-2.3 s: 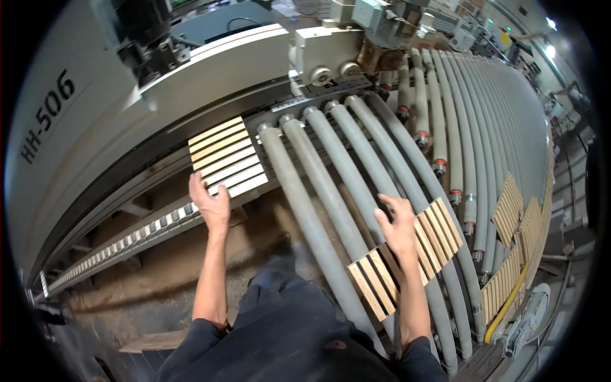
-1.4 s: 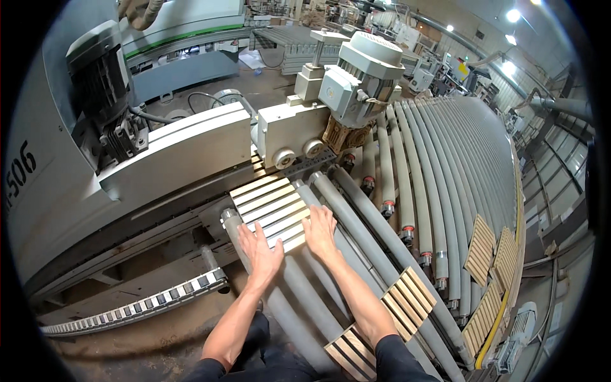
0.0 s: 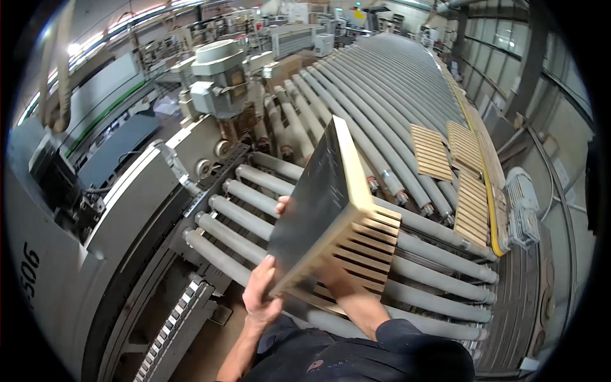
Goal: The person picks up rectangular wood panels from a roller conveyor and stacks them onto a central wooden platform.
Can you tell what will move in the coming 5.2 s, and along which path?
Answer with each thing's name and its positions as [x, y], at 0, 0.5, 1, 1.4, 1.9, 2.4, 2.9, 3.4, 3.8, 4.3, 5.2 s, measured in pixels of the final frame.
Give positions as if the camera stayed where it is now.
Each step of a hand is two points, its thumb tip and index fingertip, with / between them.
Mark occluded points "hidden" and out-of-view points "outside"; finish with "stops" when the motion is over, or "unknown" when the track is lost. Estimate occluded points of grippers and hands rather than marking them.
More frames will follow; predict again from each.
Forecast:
slatted wood panel with black back: [320, 205] [340, 243] [327, 252] [338, 254] [346, 254] [349, 257] [361, 259] [357, 257] [354, 258] [365, 257] [365, 257]
slatted wood panel with black back: hidden hidden hidden hidden hidden hidden [154, 345] [154, 345] [154, 345] [154, 345] [181, 201]
left hand: [281, 287]/[271, 267] [294, 304]/[272, 267] [309, 290]/[305, 282] [331, 279]/[322, 274] [333, 284]/[315, 260] [321, 307]/[321, 277] [317, 306]/[317, 283] [315, 313]/[313, 283] [285, 307]/[273, 288] [217, 290]/[199, 279] [215, 243]/[195, 236]
right hand: [308, 205]/[285, 198] [329, 229]/[294, 218] [394, 250]/[369, 245] [379, 262]/[389, 254] [392, 264]/[406, 255] [361, 322]/[383, 292] [360, 324]/[380, 294] [370, 326]/[389, 295] [367, 296]/[372, 272] [294, 258]/[288, 238] [234, 212]/[235, 194]

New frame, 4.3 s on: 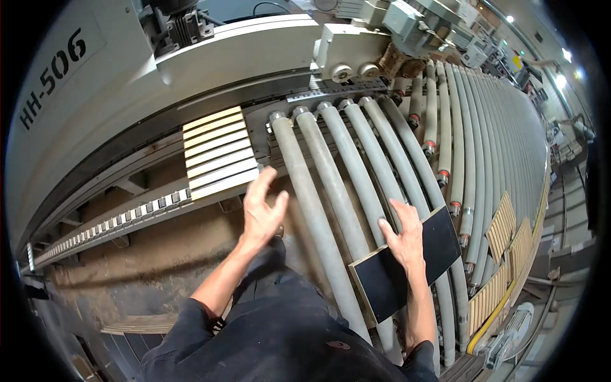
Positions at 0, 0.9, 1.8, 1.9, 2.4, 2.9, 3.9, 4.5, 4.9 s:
slatted wood panel with black back: [220, 153] [317, 115] [366, 129] [373, 141] [431, 199] [410, 221] [417, 261] [412, 258] [413, 258]
left hand: [284, 195]/[273, 171] [304, 145]/[289, 124] [342, 138]/[342, 137] [351, 149]/[352, 148] [345, 236]/[369, 224] [376, 250]/[371, 200] [370, 286]/[387, 242] [361, 283]/[389, 247] [367, 289]/[394, 253]
right hand: [383, 223]/[393, 201] [345, 132]/[357, 117] [379, 155]/[379, 162] [389, 171]/[381, 176] [426, 169]/[400, 139] [430, 252]/[425, 255] [409, 311]/[429, 301] [375, 317]/[409, 309] [377, 320]/[406, 309]

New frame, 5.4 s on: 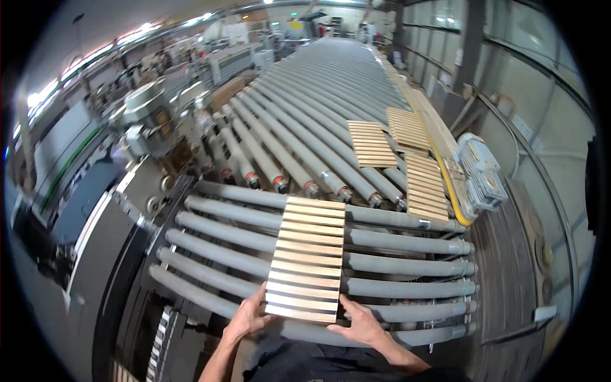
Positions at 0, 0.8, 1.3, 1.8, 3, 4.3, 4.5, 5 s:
slatted wood panel with black back: [307, 258] [313, 262] [311, 260] [311, 260] [311, 260] [311, 260] [311, 260] [326, 266]
slatted wood panel with black back: [123, 372] [123, 372] [132, 305] [136, 269] [168, 224] [269, 291] [296, 265] [312, 250]
left hand: [274, 315]/[270, 281] [217, 321]/[208, 309] [150, 321]/[136, 320] [162, 302]/[148, 300] [197, 246]/[203, 243] [253, 328]/[248, 321] [272, 312]/[272, 315] [299, 297]/[288, 299]
right hand: [331, 324]/[342, 292] [285, 291]/[278, 268] [200, 262]/[197, 244] [179, 260]/[178, 241] [223, 223]/[233, 230] [313, 288]/[311, 291] [331, 261]/[356, 261] [318, 209]/[315, 211]

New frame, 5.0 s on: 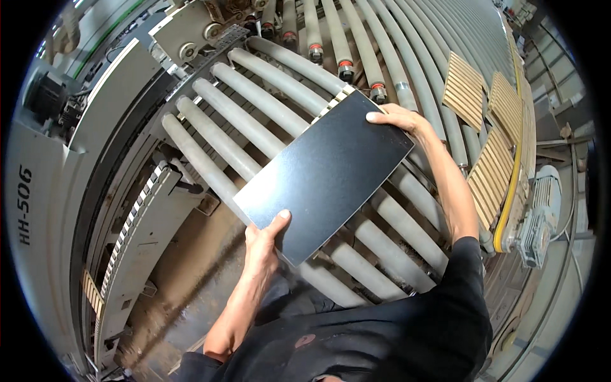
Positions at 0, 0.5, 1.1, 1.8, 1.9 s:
slatted wood panel with black back: hidden [345, 180] [348, 178] [155, 342] [152, 343]
slatted wood panel with black back: hidden [349, 197] [350, 191] [158, 343] [155, 344]
slatted wood panel with black back: [342, 189] [353, 206] [362, 191] [163, 332] [160, 332]
slatted wood panel with black back: [325, 177] [355, 227] [357, 214] [177, 346] [172, 346]
left hand: [287, 215]/[278, 207] [297, 249]/[253, 201] [295, 279]/[230, 234] outside/[178, 381] outside
right hand: [368, 118]/[364, 119] [406, 189]/[415, 163] [394, 181]/[407, 156] [153, 287]/[156, 258] [148, 293]/[151, 265]

